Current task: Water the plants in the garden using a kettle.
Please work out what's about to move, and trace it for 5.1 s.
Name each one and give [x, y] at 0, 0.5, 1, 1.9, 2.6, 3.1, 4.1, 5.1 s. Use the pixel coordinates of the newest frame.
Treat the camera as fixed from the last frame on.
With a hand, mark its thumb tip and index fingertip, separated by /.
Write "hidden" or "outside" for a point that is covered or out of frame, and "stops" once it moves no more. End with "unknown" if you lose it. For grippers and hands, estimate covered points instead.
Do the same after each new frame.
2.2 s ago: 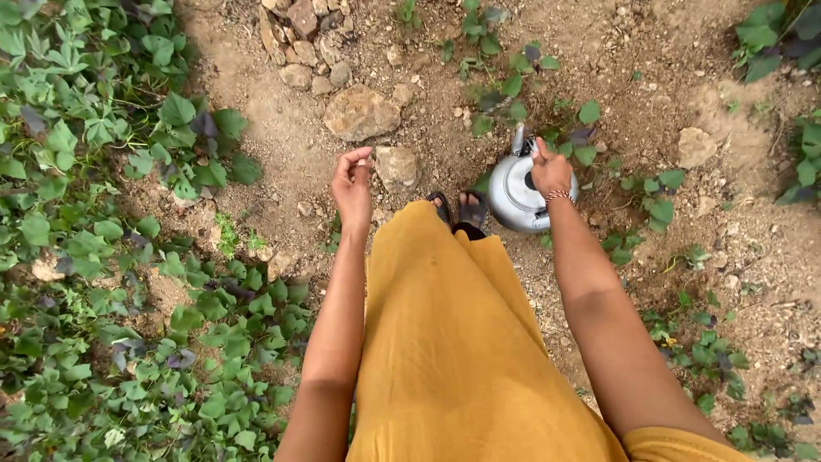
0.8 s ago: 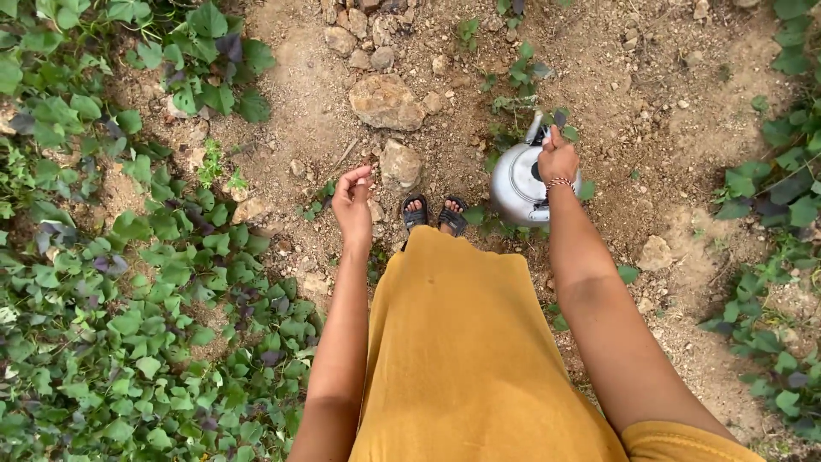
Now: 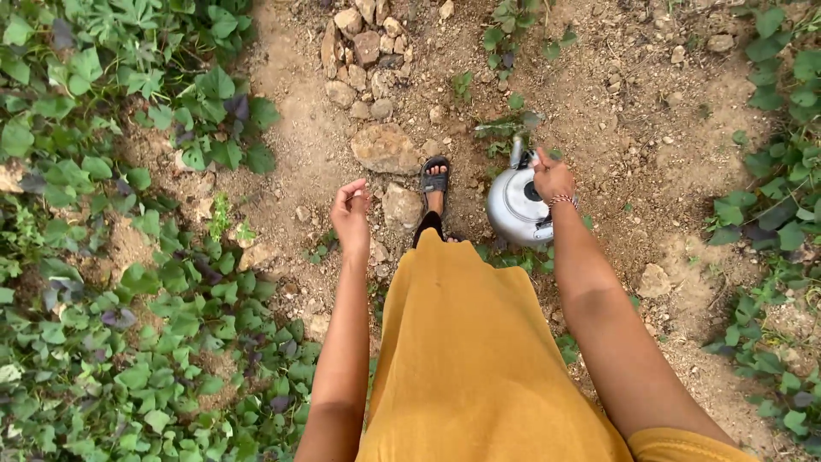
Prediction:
silver metal kettle: [529, 203] [517, 167] [509, 139] [514, 128] [510, 161] [490, 204] [321, 99] outside
left hand: [360, 192]/[363, 180] [357, 118]/[362, 106] [357, 104]/[364, 91] [342, 105]/[346, 93] [329, 190]/[329, 180] [284, 257]/[282, 247] [121, 128]/[122, 118] outside
right hand: [537, 161]/[539, 147] [512, 128]/[517, 115] [503, 100]/[507, 87] [527, 78]/[530, 63] [524, 143]/[532, 152] [507, 166]/[516, 181] [332, 62]/[338, 84] outside

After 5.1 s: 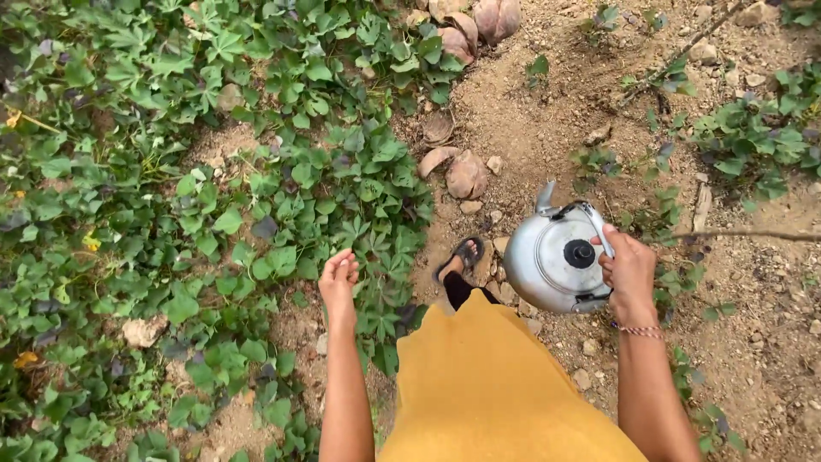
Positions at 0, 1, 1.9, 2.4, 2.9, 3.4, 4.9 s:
silver metal kettle: [559, 259] [599, 126] outside outside outside outside outside
left hand: [346, 260]/[349, 250] [418, 63]/[424, 59] outside outside outside outside outside
right hand: [608, 229]/[594, 242] [656, 106]/[639, 118] outside outside outside outside outside

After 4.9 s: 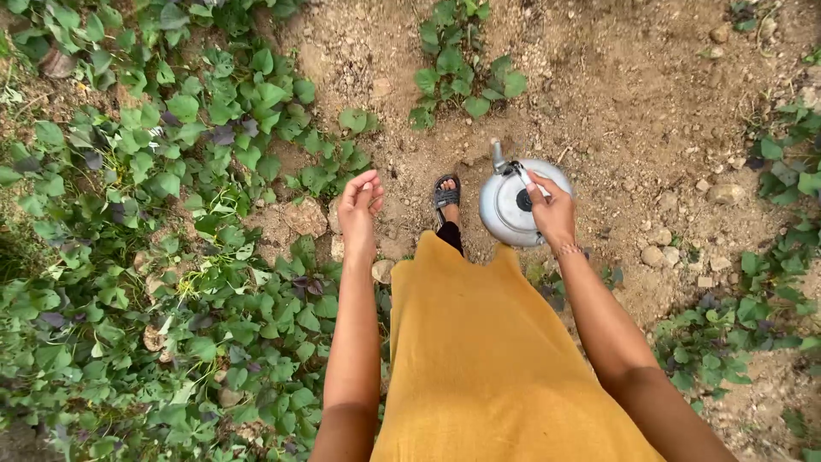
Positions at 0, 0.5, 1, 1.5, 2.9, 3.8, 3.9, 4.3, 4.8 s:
silver metal kettle: [526, 203] [516, 188] [515, 174] [505, 150] [459, 43] outside outside outside outside
left hand: [368, 184]/[373, 172] [355, 166]/[360, 155] [341, 153]/[347, 142] [311, 178]/[314, 166] outside outside outside outside outside
right hand: [531, 182]/[532, 168] [521, 159]/[524, 149] [526, 142]/[528, 132] [514, 110]/[517, 101] outside outside outside outside outside

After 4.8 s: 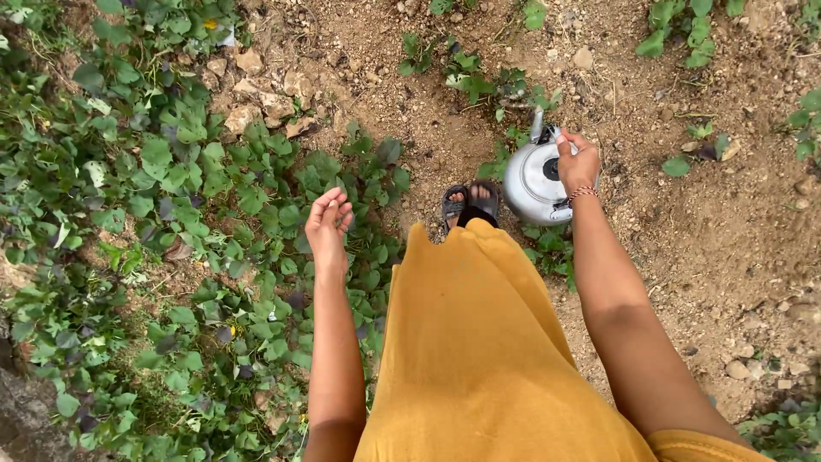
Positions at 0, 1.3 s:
silver metal kettle: [545, 182] [526, 67]
left hand: [333, 202]/[337, 190] [307, 152]/[308, 140]
right hand: [556, 138]/[559, 132] [518, 20]/[520, 13]

